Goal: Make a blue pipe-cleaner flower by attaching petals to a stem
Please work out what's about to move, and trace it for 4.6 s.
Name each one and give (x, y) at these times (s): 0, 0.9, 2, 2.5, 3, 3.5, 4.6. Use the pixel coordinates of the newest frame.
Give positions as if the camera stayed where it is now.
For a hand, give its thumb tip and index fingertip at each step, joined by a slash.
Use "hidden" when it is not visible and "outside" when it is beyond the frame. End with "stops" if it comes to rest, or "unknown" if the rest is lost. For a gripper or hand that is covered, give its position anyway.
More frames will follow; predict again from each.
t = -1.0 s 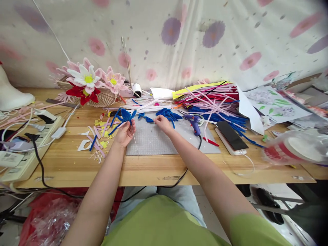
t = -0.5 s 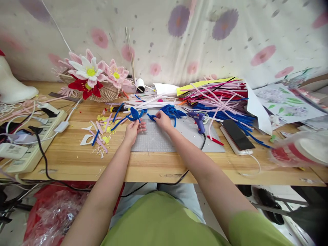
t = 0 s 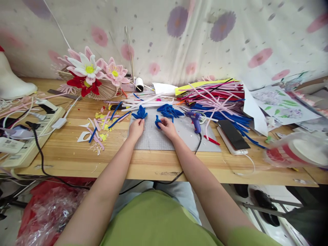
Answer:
blue pipe-cleaner petal: (157, 122) (148, 121) (135, 125) stops
purple hot glue gun: (195, 119) (195, 119) (194, 118) (162, 122) (158, 124) stops
left hand: (144, 120)/(145, 124) (142, 124)/(139, 123) (140, 122)/(139, 122) (138, 123)/(136, 122) stops
right hand: (158, 123)/(159, 123) (147, 121)/(151, 122) (188, 121)/(192, 124) (159, 125)/(162, 129) (154, 128)/(158, 131) (153, 128)/(157, 131) (153, 129)/(154, 128)

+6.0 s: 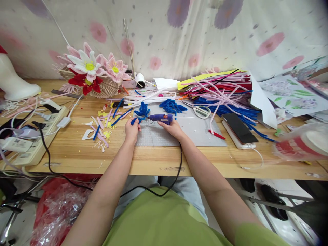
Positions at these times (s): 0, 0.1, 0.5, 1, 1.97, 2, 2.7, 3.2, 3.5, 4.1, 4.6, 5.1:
blue pipe-cleaner flower on a stem: (143, 111) (143, 111) (143, 111) (143, 111) (143, 111) (143, 111) (143, 111) (142, 111) (142, 111) (147, 102) (157, 104) (158, 115)
blue pipe-cleaner petal: (134, 121) (134, 121) (134, 121) (134, 121) (134, 121) (134, 121) (132, 119) (129, 119) (129, 120) (124, 119) (134, 116) (140, 121)
purple hot glue gun: (162, 118) (162, 118) (162, 118) (161, 118) (160, 119) (161, 119) (201, 111) (198, 113) stops
left hand: (140, 117)/(137, 118) (140, 117)/(138, 118) (140, 117)/(138, 118) (140, 117)/(138, 118) (140, 117)/(138, 118) (140, 117)/(138, 118) (138, 116)/(136, 117) (131, 115)/(131, 116) (132, 116)/(130, 117) (126, 115)/(124, 118) (139, 114)/(137, 115) (145, 120)/(142, 120)
right hand: (158, 122)/(159, 123) (157, 123)/(158, 124) (158, 122)/(160, 122) (157, 123)/(158, 122) (156, 123)/(157, 122) (156, 123)/(157, 122) (195, 112)/(197, 116) (195, 122)/(203, 122) (167, 119)/(169, 122) (148, 107)/(150, 109) (161, 106)/(160, 105) (160, 116)/(162, 116)

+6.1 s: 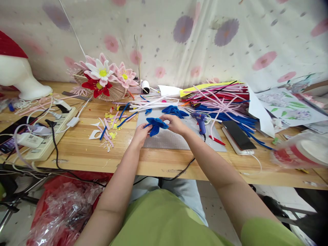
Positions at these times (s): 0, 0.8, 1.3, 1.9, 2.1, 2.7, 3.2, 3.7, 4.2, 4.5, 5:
blue pipe-cleaner flower on a stem: (157, 125) (157, 124) (159, 124) (157, 121) (157, 120) (158, 121) (155, 122) (151, 114) (150, 114) (154, 113) (154, 119)
left hand: (155, 125)/(153, 125) (155, 123)/(153, 125) (156, 124)/(154, 126) (156, 120)/(154, 121) (157, 119)/(154, 121) (159, 120)/(155, 122) (150, 116)/(153, 120) (139, 110)/(149, 117) (142, 114)/(148, 118) (152, 125)/(146, 118) (151, 127)/(146, 119)
right hand: (163, 125)/(159, 123) (162, 124)/(160, 124) (163, 124)/(161, 125) (163, 122)/(159, 119) (163, 121)/(160, 120) (162, 122)/(159, 122) (159, 123)/(155, 123) (157, 116)/(154, 116) (155, 120)/(156, 123) (156, 119)/(160, 120) (157, 125)/(159, 126)

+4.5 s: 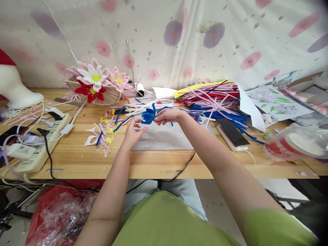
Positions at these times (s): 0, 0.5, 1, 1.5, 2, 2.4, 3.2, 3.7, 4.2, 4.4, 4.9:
blue pipe-cleaner flower on a stem: (149, 115) (150, 122) (147, 121) (147, 119) (146, 117) (146, 117) (152, 121) (152, 124) (152, 123) (153, 123) (155, 129)
left hand: (148, 128)/(142, 121) (147, 129)/(142, 123) (151, 125)/(154, 126) (151, 123)/(152, 124) (151, 120)/(154, 120) (152, 120)/(154, 121) (146, 120)/(149, 118) (144, 123)/(145, 126) (144, 123)/(144, 128) (146, 125)/(147, 126) (147, 127)/(147, 130)
right hand: (152, 122)/(156, 122) (153, 128)/(156, 129) (151, 123)/(151, 126) (150, 124)/(152, 127) (151, 122)/(153, 126) (152, 122)/(153, 127) (156, 124)/(155, 122) (153, 129)/(152, 126) (154, 125)/(155, 125) (154, 126)/(154, 124) (157, 131)/(156, 128)

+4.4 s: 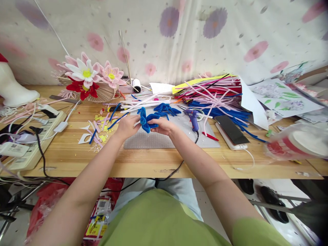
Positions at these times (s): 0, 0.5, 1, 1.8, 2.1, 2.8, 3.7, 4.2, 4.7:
blue pipe-cleaner flower on a stem: (147, 120) (149, 127) (147, 126) (145, 119) (135, 101) (132, 116) (127, 115) (126, 113) (131, 112)
blue pipe-cleaner petal: (140, 111) (140, 111) (140, 111) (140, 111) (140, 111) (140, 111) (147, 118) (144, 121) (141, 123)
left hand: (139, 123)/(141, 124) (141, 125)/(141, 128) (139, 125)/(139, 129) (139, 123)/(139, 126) (136, 106)/(136, 110) (135, 121)/(137, 122) (129, 119)/(133, 120) (140, 119)/(136, 117) (146, 123)/(141, 120)
right hand: (147, 123)/(148, 122) (150, 129)/(149, 126) (151, 129)/(150, 126) (152, 124)/(155, 127) (155, 111)/(155, 119) (149, 124)/(150, 125) (149, 122)/(152, 118) (149, 124)/(150, 122) (147, 124)/(148, 123)

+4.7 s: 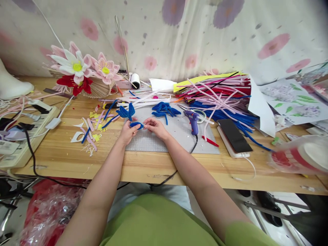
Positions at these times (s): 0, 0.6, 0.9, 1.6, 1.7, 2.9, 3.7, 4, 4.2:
purple hot glue gun: (193, 119) (193, 119) (193, 119) (193, 120) (192, 118) (159, 125) (157, 126) stops
left hand: (141, 125)/(136, 121) (142, 125)/(137, 121) (134, 123)/(133, 121) (138, 125)/(133, 121) stops
right hand: (142, 126)/(144, 124) (144, 125)/(146, 122) (150, 118)/(152, 125) (186, 123)/(192, 122) (185, 121)/(189, 121) (154, 129)/(157, 130) (153, 131)/(154, 129) stops

